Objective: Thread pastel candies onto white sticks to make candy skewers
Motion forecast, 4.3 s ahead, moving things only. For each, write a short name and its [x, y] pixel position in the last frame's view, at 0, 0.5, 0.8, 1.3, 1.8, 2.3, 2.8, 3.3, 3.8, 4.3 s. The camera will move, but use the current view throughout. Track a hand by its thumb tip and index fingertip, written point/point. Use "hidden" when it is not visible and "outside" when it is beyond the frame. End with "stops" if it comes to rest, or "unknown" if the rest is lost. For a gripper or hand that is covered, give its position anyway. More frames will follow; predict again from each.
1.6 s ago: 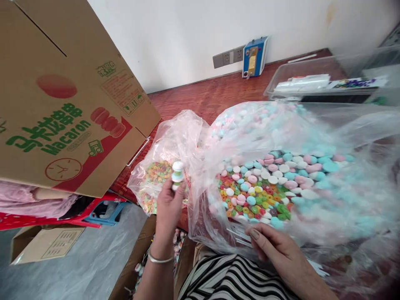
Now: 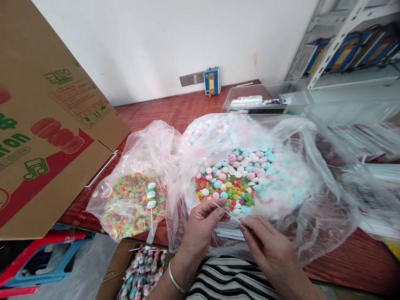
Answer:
white stick: [229, 213] [260, 212] [289, 214] [275, 207] [270, 203] [259, 199] [254, 198] [258, 201] [257, 205] [249, 204]
pink macaron candy: hidden hidden hidden hidden [238, 175] [246, 178] [241, 177] [243, 180] [247, 187] [245, 198]
left hand: [225, 210]/[225, 202] [257, 252]/[281, 256] [227, 194]/[240, 186] [234, 172]/[237, 173] [239, 176]/[238, 173] [253, 182]/[246, 176] [247, 178]/[241, 174] [247, 184]/[244, 177] [247, 190]/[247, 182] [232, 203]/[232, 186]
right hand: [245, 226]/[237, 225] [267, 213]/[250, 209] [281, 201]/[274, 187] [271, 205]/[260, 197] [271, 205]/[257, 196] [265, 205]/[252, 188] [261, 207]/[250, 189] [262, 206]/[249, 190] [260, 206]/[247, 191] [249, 204]/[251, 217]

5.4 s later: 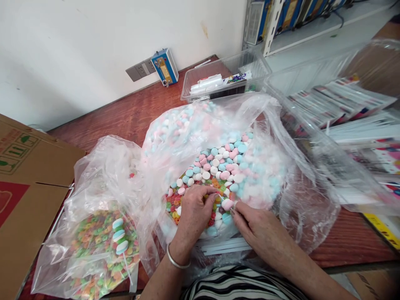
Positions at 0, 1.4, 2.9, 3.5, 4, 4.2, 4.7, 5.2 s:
white stick: [233, 210] [234, 200] [246, 196] [243, 198] [240, 206] stops
pink macaron candy: [227, 204] [228, 192] [242, 189] [238, 191] [235, 200] stops
orange-red gummy ring: hidden [215, 187] [238, 183] [234, 185] [229, 192] stops
pink macaron candy: hidden hidden hidden [220, 176] [218, 178] [220, 178] [223, 182] [228, 188]
left hand: [215, 194]/[218, 192] [220, 189]/[222, 189] [224, 180]/[223, 184] [221, 179]/[218, 179] [222, 179]/[216, 175] [225, 182]/[219, 176] [227, 186]/[224, 180] [229, 193]/[229, 186]
right hand: [235, 210]/[235, 221] [239, 208]/[230, 206] [250, 202]/[246, 209] [248, 205]/[243, 211] [245, 211]/[237, 217] [245, 211]/[238, 219] [241, 206]/[235, 219] [238, 206]/[235, 217]

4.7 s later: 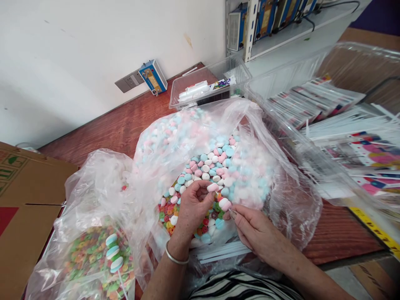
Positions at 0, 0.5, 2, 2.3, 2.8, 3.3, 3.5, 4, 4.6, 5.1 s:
white stick: [231, 211] [230, 211] [224, 219] [233, 210] [230, 218] [227, 220] [226, 215] [223, 216] [233, 205] [236, 202]
pink macaron candy: [225, 204] [225, 205] [219, 214] [229, 205] [225, 212] [222, 214] [222, 209] [217, 211] [228, 200] [232, 197]
orange-red gummy ring: [220, 197] [221, 199] [215, 209] [225, 199] [220, 206] [217, 209] [217, 204] [213, 207] [225, 195] [229, 192]
pink macaron candy: [213, 187] [218, 193] [210, 204] [221, 194] [215, 201] [213, 204] [213, 199] [210, 202] [222, 191] [225, 187]
yellow gummy ring: hidden hidden hidden hidden [203, 194] [208, 199] [208, 195] [207, 198] [218, 186] [221, 182]
left hand: [217, 191]/[214, 186] [219, 198]/[219, 191] [202, 197]/[205, 197] [200, 195]/[205, 189] [202, 194]/[202, 195] [206, 194]/[206, 193] [203, 190]/[212, 191] [199, 193]/[210, 196] [196, 184]/[199, 177] [200, 163]/[204, 157]
right hand: [231, 211]/[226, 224] [228, 210]/[226, 222] [224, 220]/[231, 236] [234, 213]/[237, 228] [230, 218]/[241, 237] [225, 220]/[229, 235] [225, 218]/[224, 227] [230, 222]/[218, 217] [233, 208]/[233, 219] [235, 204]/[236, 216]

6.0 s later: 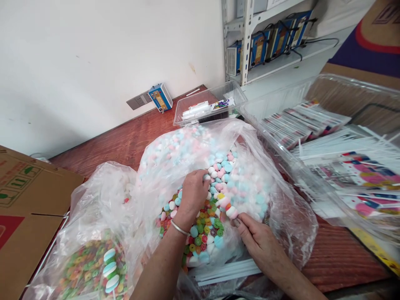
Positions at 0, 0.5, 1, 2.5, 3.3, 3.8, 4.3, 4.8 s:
white stick: [236, 219] [231, 207] [228, 234] [225, 229] [214, 236] [87, 296] outside outside
pink macaron candy: [232, 212] [226, 198] [223, 228] [222, 222] [213, 229] [173, 252] [131, 276] [89, 299]
orange-red gummy ring: [228, 207] [223, 191] [219, 222] [218, 216] [210, 223] [171, 245] [131, 268] [90, 291]
pink macaron candy: [224, 202] [221, 185] [214, 215] [215, 211] [208, 218] [151, 248] [92, 279] [91, 284]
yellow gummy ring: [221, 197] [219, 178] [213, 209] [214, 205] hidden hidden hidden [91, 277]
blue and white macaron candy: [207, 178] [218, 208] [198, 197] [208, 200] [200, 205] [96, 254] [92, 268] [91, 270]
left hand: [208, 180]/[210, 173] [221, 216]/[218, 202] [199, 201]/[195, 192] [208, 206]/[206, 198] [197, 207]/[201, 205] [99, 259]/[92, 247] [101, 266]/[84, 260] [162, 261]/[166, 250]
right hand: [237, 221]/[234, 232] [222, 211]/[222, 209] [229, 237]/[228, 250] [221, 230]/[216, 237] [215, 240]/[214, 235] [198, 251]/[196, 252] [228, 269]/[230, 278] [234, 269]/[235, 280]

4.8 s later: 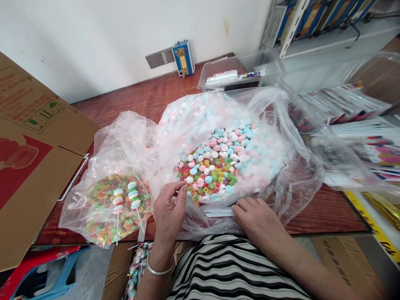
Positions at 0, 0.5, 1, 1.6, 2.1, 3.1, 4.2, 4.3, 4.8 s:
white stick: hidden [220, 199] [225, 202] [234, 201] [243, 189] [237, 185] [228, 185] stops
left hand: [185, 188]/[187, 183] [213, 198]/[214, 194] [216, 196]/[218, 191] [213, 173]/[220, 178] [200, 173]/[199, 167] [190, 168]/[197, 161] [211, 166]/[204, 162] [210, 165]/[204, 162] [213, 169]/[207, 164]
right hand: [239, 210]/[238, 217] [240, 204]/[230, 198] [242, 201]/[232, 195] [240, 198]/[223, 191] [240, 190]/[232, 189] [239, 188]/[234, 194] [231, 188]/[218, 177] [229, 190]/[216, 179] [228, 188]/[215, 180]

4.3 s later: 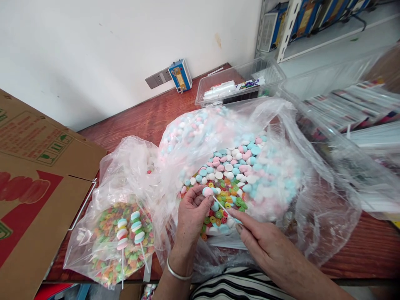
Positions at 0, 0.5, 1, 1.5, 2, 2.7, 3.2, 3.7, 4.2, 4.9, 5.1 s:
white stick: [235, 220] [236, 223] [237, 223] [237, 222] [223, 221] [224, 215] [213, 201] [211, 207] [219, 211] [221, 215] [228, 217]
pink and blue macaron candy: [208, 193] [212, 194] [218, 200] [230, 214] [215, 212] [216, 207] [207, 197] [206, 202] [213, 205] [215, 208] [222, 211]
red gummy ring: hidden hidden hidden hidden hidden hidden hidden [192, 189] [202, 192] [208, 203] [216, 206]
left hand: [214, 194]/[208, 187] [218, 198]/[211, 190] [222, 204]/[219, 196] [222, 222]/[227, 204] [187, 196]/[189, 193] [197, 194]/[200, 196] [195, 194]/[198, 195] [189, 188]/[190, 188] [202, 191]/[202, 190] [204, 196]/[209, 196] [214, 201]/[218, 202]
right hand: [239, 226]/[222, 209] [237, 223]/[221, 211] [236, 224]/[221, 215] [238, 222]/[239, 234] [224, 220]/[226, 232] [224, 214]/[227, 226] [214, 200]/[217, 213] [212, 207]/[216, 220] [220, 213]/[226, 226] [221, 216]/[226, 230] [225, 216]/[228, 230]

